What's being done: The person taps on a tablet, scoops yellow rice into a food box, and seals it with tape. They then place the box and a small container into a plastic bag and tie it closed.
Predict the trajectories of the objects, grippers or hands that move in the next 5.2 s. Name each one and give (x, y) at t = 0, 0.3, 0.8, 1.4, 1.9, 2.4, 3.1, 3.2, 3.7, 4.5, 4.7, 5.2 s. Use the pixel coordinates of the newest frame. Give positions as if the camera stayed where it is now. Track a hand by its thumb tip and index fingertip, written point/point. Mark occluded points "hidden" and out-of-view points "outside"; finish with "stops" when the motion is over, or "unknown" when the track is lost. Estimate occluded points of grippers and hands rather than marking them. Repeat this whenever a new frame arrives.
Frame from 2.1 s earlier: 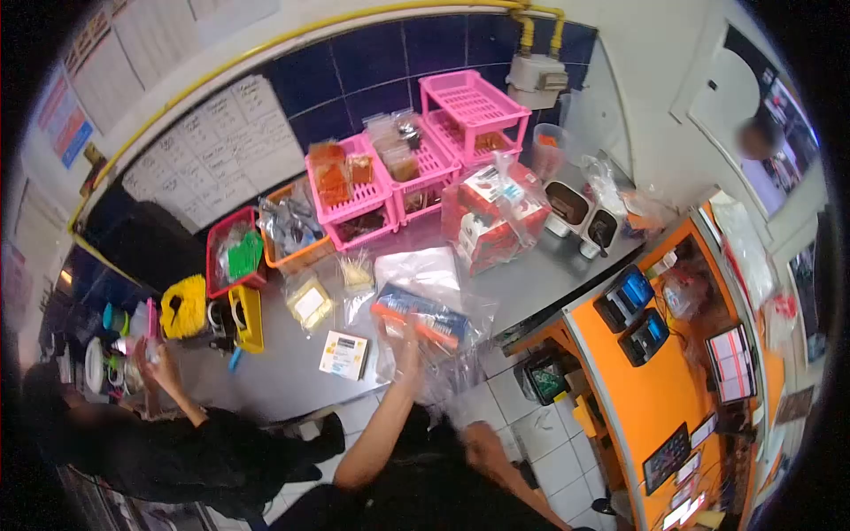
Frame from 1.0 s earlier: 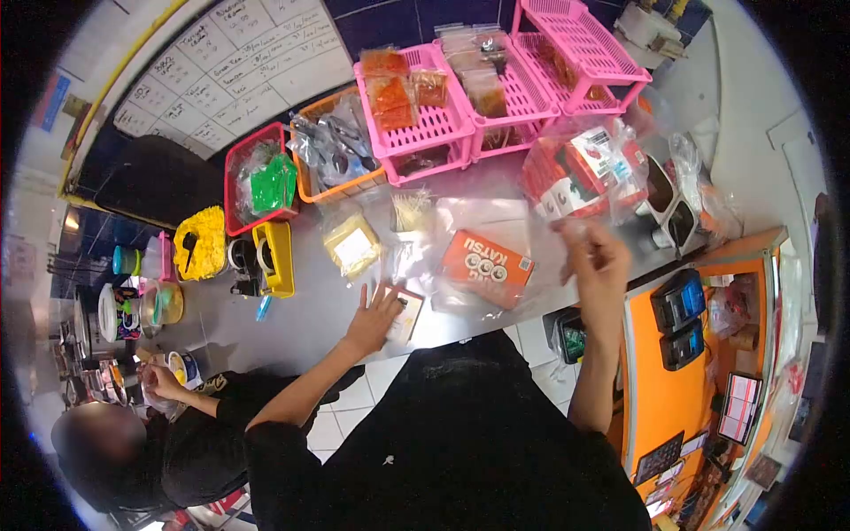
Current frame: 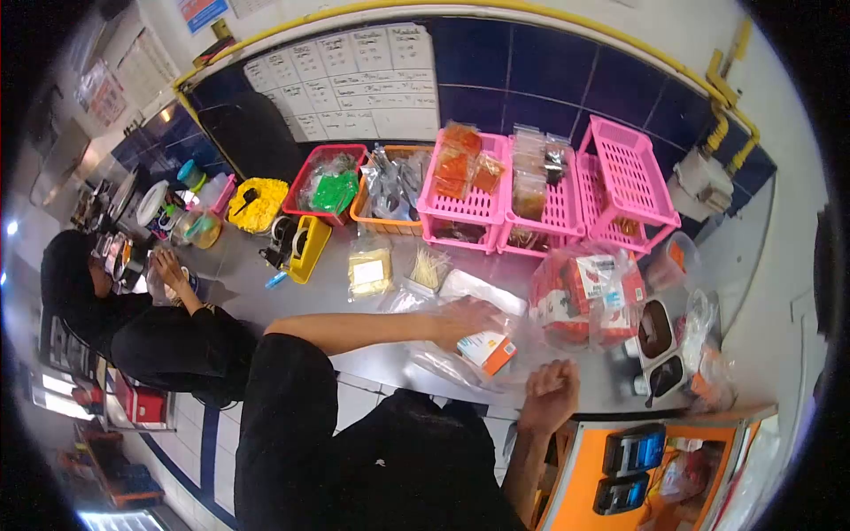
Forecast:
orange katsu food box: (491, 353) (491, 353) (491, 353) (395, 339) (359, 344) (350, 342) stops
small white labelled box: (482, 346) (460, 338) (460, 338) (375, 314) (338, 333) (340, 340) stops
clear plastic carrier bag: (471, 356) (462, 331) (426, 321) (337, 301) (347, 333) (311, 322) stops
green disposable glove packet: (335, 191) (335, 191) (335, 191) (335, 191) (335, 191) (338, 184) (362, 194) (360, 196) (338, 221) (309, 203) stops
bag of round clear lids: hidden hidden (321, 201) (309, 201) (307, 203) (310, 206) (293, 198) (287, 196) (289, 188) hidden hidden hidden
left hand: (460, 359)/(499, 330) (392, 331)/(405, 322) (328, 172)/(326, 172) (306, 199)/(306, 201) (316, 187)/(313, 190) (312, 183)/(310, 183) (306, 166)/(306, 167) (300, 161)/(299, 163) (301, 145)/(298, 146) (317, 170)/(320, 161) (323, 163)/(322, 159) (310, 157)/(312, 158)
right hand: (567, 365)/(550, 374) (577, 322)/(563, 336) (486, 303)/(484, 319) (308, 283)/(317, 285) (356, 307)/(361, 305) (305, 175)/(305, 175) (323, 182)/(329, 177) (324, 183)/(329, 178) (323, 195)/(325, 187) (321, 161)/(327, 162) (317, 151)/(323, 152) (318, 173)/(326, 168)

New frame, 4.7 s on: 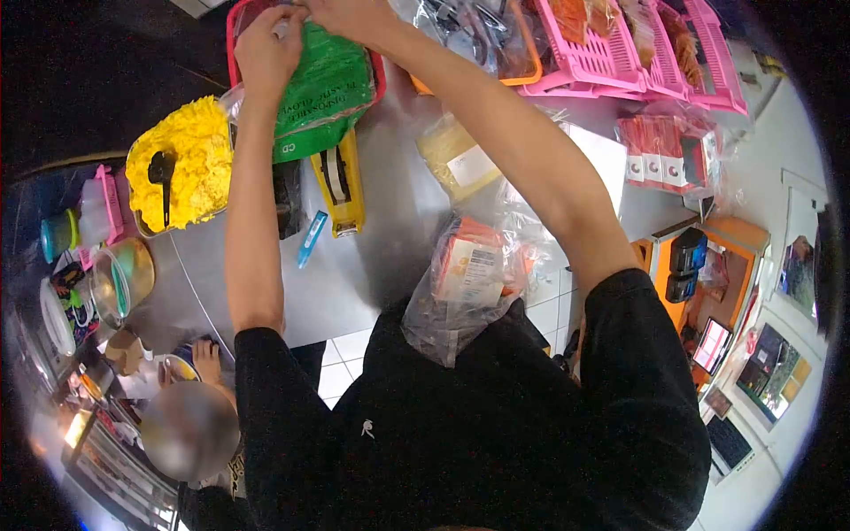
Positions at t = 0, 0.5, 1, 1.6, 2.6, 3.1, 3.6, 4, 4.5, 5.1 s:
orange katsu food box: (478, 263) (478, 263) (478, 263) (478, 263) (478, 263) (526, 269) (514, 241) (481, 246) (472, 246) (469, 237)
small white labelled box: (473, 272) (473, 272) (473, 272) (473, 272) (473, 272) (519, 284) (526, 248) (498, 255) (493, 256) (467, 248)
clear plastic carrier bag: (465, 287) (465, 287) (465, 287) (465, 287) (524, 296) (569, 297) (536, 274) (513, 252) (509, 264) (501, 250)
green disposable glove packet: (323, 90) (310, 97) (307, 78) (287, 61) stops
clear plastic glove: hidden (264, 33) outside (442, 265) (568, 282) hidden hidden hidden hidden hidden
left hand: (301, 15)/(291, 10) (259, 18)/(259, 20) outside (443, 277)/(425, 258) (587, 301)/(581, 294) (573, 367)/(542, 357) (537, 297)/(559, 263) (542, 328)/(535, 301) (547, 281)/(547, 272) (548, 270)/(539, 264)
right hand: outside (298, 38)/(307, 22) (327, 41)/(327, 20) (540, 304)/(562, 255) (618, 344)/(618, 335) (672, 313)/(661, 317) (589, 384)/(596, 364) (549, 261)/(555, 241) (552, 316)/(580, 271) (522, 322)/(536, 280)

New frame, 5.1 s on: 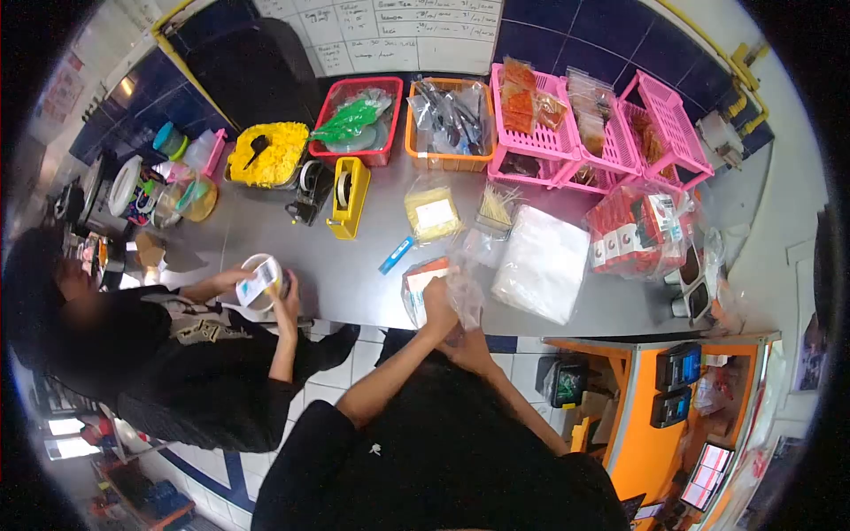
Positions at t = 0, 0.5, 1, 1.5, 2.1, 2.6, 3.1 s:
orange katsu food box: (430, 291) (453, 315) (496, 327) (448, 292) (446, 309) stops
small white labelled box: (425, 296) (443, 322) (444, 308) (446, 295) (444, 312) stops
clear plastic carrier bag: (446, 293) (460, 341) (481, 354) (485, 301) (470, 288) (478, 288) (493, 294)
left hand: (467, 291)/(459, 284) (480, 348)/(479, 334) (486, 344)/(493, 337) (482, 316)/(479, 303) (500, 194)/(499, 193) (497, 192)/(494, 194) (507, 191)/(501, 191)
right hand: (437, 341)/(456, 300) (468, 303)/(462, 292) (458, 303)/(465, 304) (466, 322)/(477, 307) (458, 309)/(458, 290) (465, 312)/(466, 300) (478, 316)/(473, 299)

